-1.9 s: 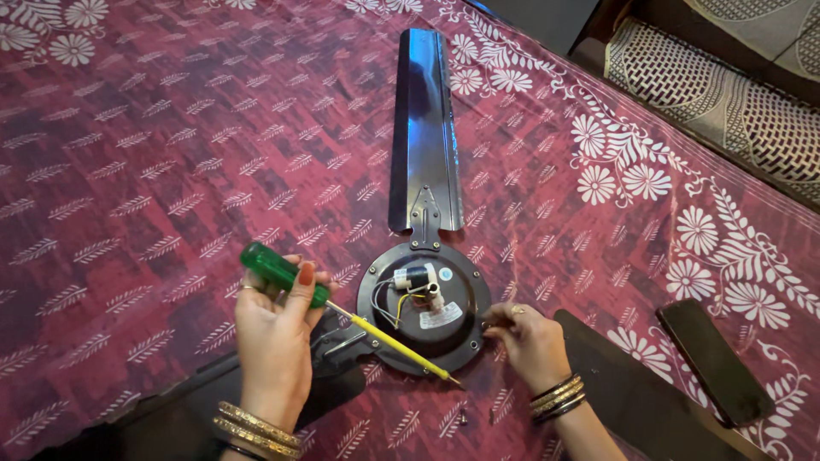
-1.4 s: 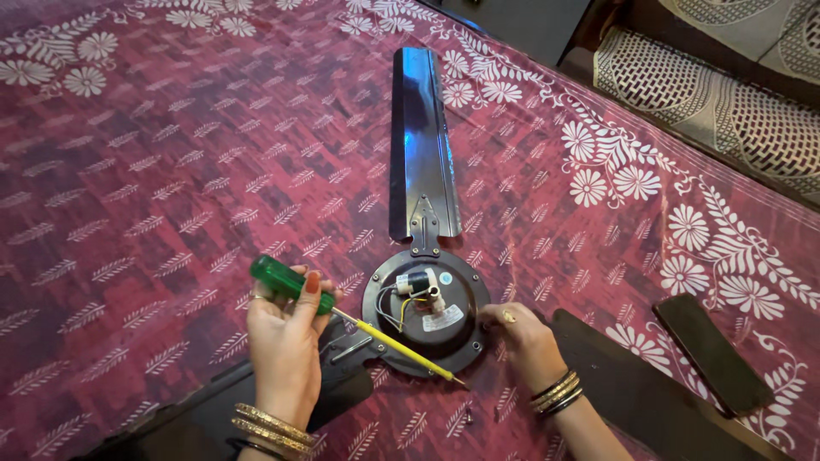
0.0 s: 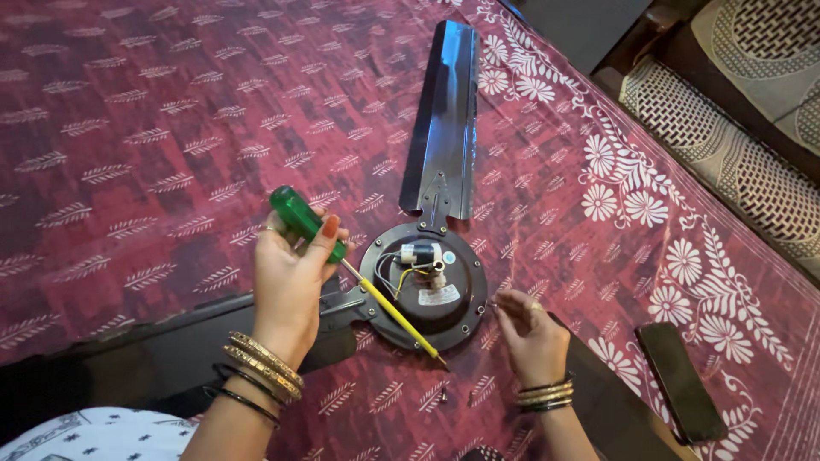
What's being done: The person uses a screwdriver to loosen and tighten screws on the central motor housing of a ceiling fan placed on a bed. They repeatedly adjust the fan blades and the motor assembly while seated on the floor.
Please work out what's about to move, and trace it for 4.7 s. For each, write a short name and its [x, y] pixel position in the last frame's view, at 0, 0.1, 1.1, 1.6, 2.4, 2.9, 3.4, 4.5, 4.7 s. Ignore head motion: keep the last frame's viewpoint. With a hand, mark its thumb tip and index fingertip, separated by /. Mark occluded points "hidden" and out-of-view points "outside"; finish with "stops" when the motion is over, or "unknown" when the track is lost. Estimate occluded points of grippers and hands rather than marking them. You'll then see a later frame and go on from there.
green-handled screwdriver with yellow shaft: [360, 278] [357, 277] [366, 280] [373, 283] stops
right hand: [499, 310]/[503, 292] [496, 313]/[503, 291] [490, 322]/[487, 293] [493, 320]/[493, 304] [494, 321]/[492, 306] [498, 325]/[495, 316] [496, 320]/[498, 308] [495, 323]/[494, 312] [491, 326]/[489, 310]

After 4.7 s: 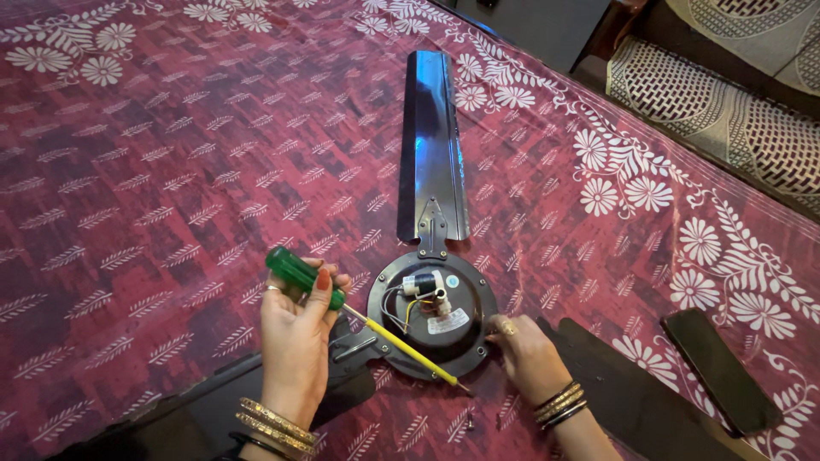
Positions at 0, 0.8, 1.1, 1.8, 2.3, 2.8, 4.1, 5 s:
left hand: [323, 276]/[315, 268] [323, 277]/[315, 269] [323, 277]/[315, 269] [323, 277]/[314, 269] [323, 278]/[312, 270] [321, 276]/[313, 271] [320, 281]/[311, 274] [312, 289]/[299, 278]
right hand: [497, 340]/[492, 324] [490, 340]/[498, 328] [498, 340]/[497, 330] [497, 342]/[494, 325] [491, 339]/[497, 329] [478, 338]/[495, 335] [487, 334]/[484, 328] [488, 371]/[507, 365]

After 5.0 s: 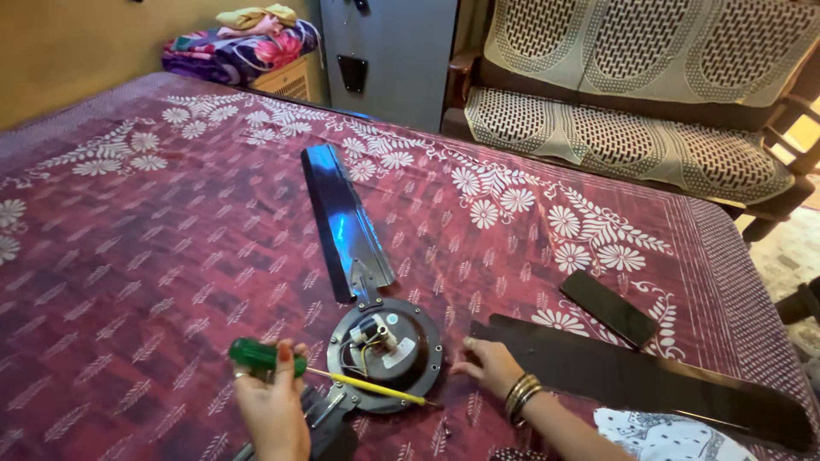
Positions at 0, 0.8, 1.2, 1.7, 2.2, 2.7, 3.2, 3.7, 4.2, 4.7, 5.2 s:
green-handled screwdriver with yellow shaft: [332, 375] [332, 388] [329, 433] [320, 453] outside stops
left hand: [283, 348]/[270, 344] [275, 364]/[268, 365] [272, 428]/[257, 445] outside [394, 402]/[379, 384] [469, 414]/[459, 389] [459, 410]/[447, 359] [463, 409]/[440, 356] [457, 409]/[439, 367] stops
right hand: [452, 370]/[465, 360] [452, 375]/[456, 365] [470, 383]/[474, 375] [485, 372]/[484, 367] [480, 365]/[478, 360] [480, 353]/[477, 350] [477, 353]/[470, 349] [473, 361]/[459, 351] [469, 355]/[468, 341] stops

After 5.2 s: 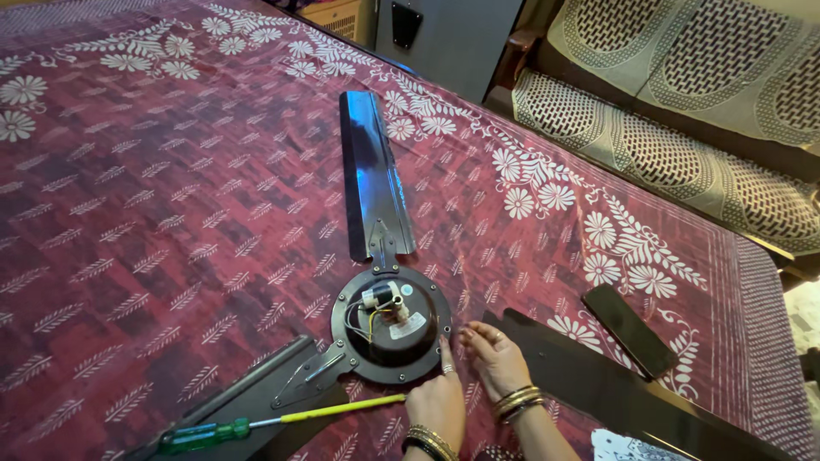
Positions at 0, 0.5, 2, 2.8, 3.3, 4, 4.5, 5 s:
small metal screw: [461, 329] [456, 331] [444, 327] [442, 325] [448, 330] [442, 340] [447, 330] [451, 325]
right hand: [473, 332]/[470, 326] [469, 335]/[468, 328] [451, 332]/[442, 329] [452, 334]/[445, 324] [458, 326]/[468, 337] [445, 340]/[460, 332] [460, 341]/[448, 324] [459, 336]/[461, 312]

